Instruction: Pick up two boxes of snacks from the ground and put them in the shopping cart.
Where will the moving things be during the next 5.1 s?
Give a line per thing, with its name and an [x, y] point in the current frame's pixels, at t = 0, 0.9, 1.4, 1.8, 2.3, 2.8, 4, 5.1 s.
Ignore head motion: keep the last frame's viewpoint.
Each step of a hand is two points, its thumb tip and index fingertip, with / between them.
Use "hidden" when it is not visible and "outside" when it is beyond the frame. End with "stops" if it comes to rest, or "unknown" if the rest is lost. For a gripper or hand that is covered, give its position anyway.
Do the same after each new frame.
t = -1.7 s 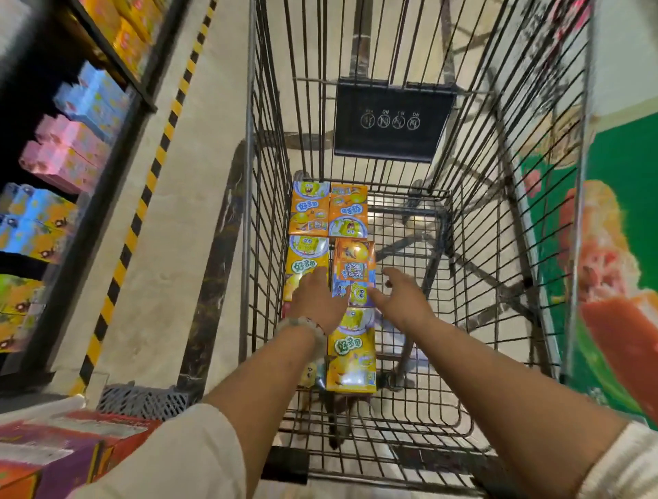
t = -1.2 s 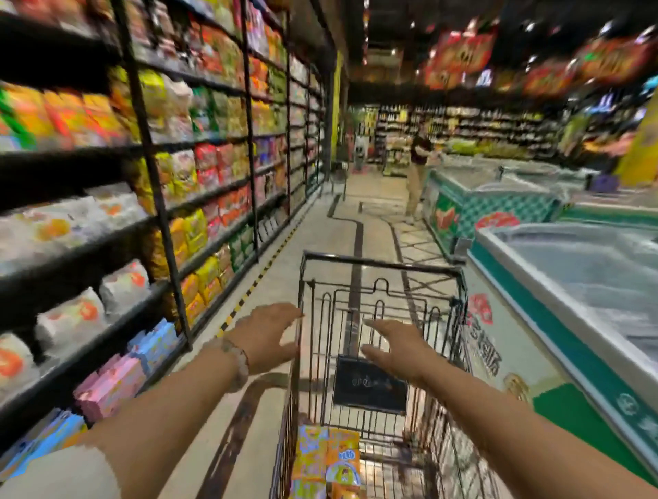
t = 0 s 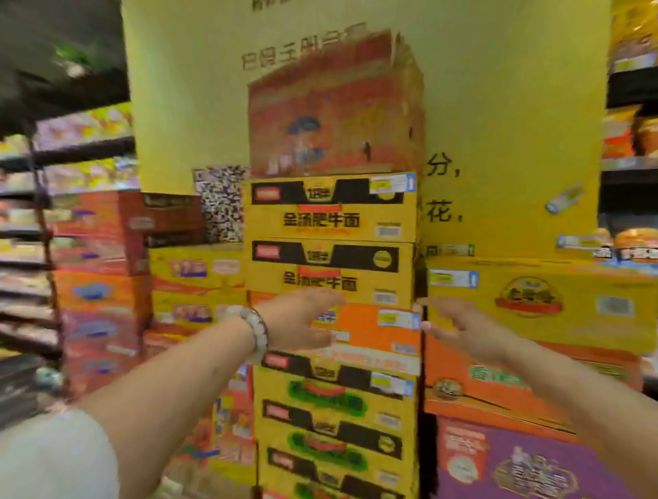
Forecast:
left hand: [341, 328]/[355, 290] outside outside outside outside outside outside outside
right hand: [422, 324]/[414, 298] outside outside outside outside outside outside outside

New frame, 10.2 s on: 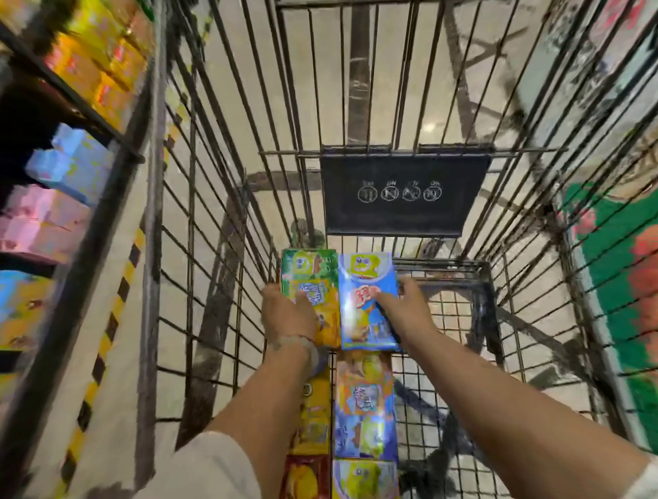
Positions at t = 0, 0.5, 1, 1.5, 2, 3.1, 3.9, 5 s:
green and yellow snack box: [313, 296] [298, 282] [283, 323] [283, 323] hidden hidden hidden hidden
light blue snack box: [368, 300] [352, 294] [346, 298] [346, 298] hidden hidden hidden hidden
left hand: [302, 292]/[285, 287] [314, 298]/[301, 274] [325, 244]/[322, 215] unknown
right hand: [368, 293]/[381, 281] [369, 295]/[372, 278] [370, 247]/[378, 209] unknown

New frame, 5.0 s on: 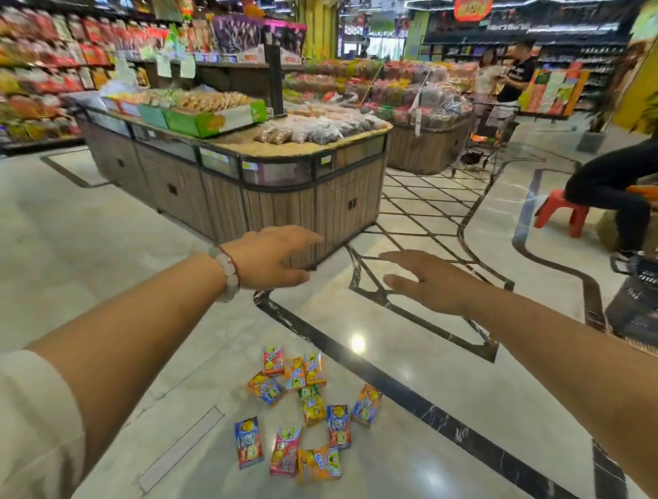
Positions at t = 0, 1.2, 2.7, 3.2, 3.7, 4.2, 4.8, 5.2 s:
orange snack box: [320, 463] [321, 473] [317, 379] [367, 187] [456, 26] outside hidden hidden
blue and red snack box: [338, 426] [335, 424] [342, 374] [412, 183] [549, 44] hidden hidden hidden
left hand: [312, 271]/[323, 231] [323, 461]/[320, 437] [318, 361]/[313, 367] [365, 180]/[364, 190] [469, 20]/[458, 53] unknown
right hand: [383, 272]/[377, 249] [342, 424]/[347, 420] [344, 370]/[347, 367] [414, 178]/[417, 182] [571, 26]/[570, 37] unknown

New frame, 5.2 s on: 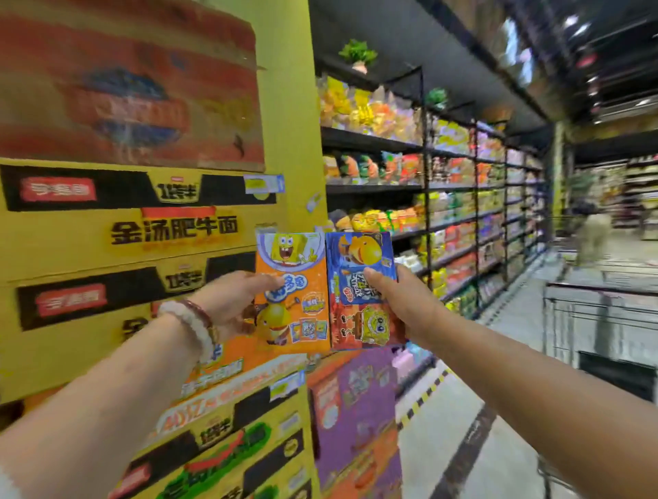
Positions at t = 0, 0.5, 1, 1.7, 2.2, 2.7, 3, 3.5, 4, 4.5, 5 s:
orange snack box: [292, 292] [520, 265] [564, 258] [586, 303] [569, 366] [570, 404] [563, 414] [560, 404] [559, 379] [559, 379] hidden
blue and red snack box: [364, 290] [582, 265] [612, 263] [623, 311] [603, 376] [603, 416] [595, 422] [590, 426] [584, 378] [584, 378] hidden
left hand: [286, 276]/[285, 281] [506, 260]/[506, 264] [561, 262]/[560, 264] [580, 313]/[581, 316] [568, 370]/[560, 381] [559, 403]/[551, 407] [554, 415]/[545, 413] [563, 413]/[553, 410] [574, 338]/[573, 330] [533, 280]/[532, 267] [446, 288]/[436, 271]
right hand: [361, 267]/[366, 266] [578, 255]/[579, 257] [623, 262]/[629, 263] [626, 317]/[630, 321] [604, 379]/[609, 386] [604, 419]/[602, 422] [594, 422]/[595, 427] [592, 425]/[605, 437] [589, 354]/[594, 350] [555, 281]/[549, 271] [470, 281]/[454, 269]

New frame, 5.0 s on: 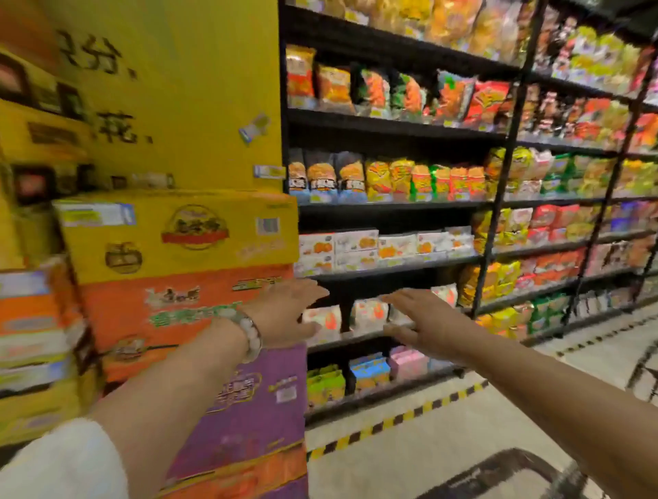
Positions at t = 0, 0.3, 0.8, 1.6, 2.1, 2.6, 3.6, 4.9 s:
left hand: [323, 318]/[332, 278] outside unknown
right hand: [381, 319]/[374, 285] [84, 344]/[86, 295] unknown

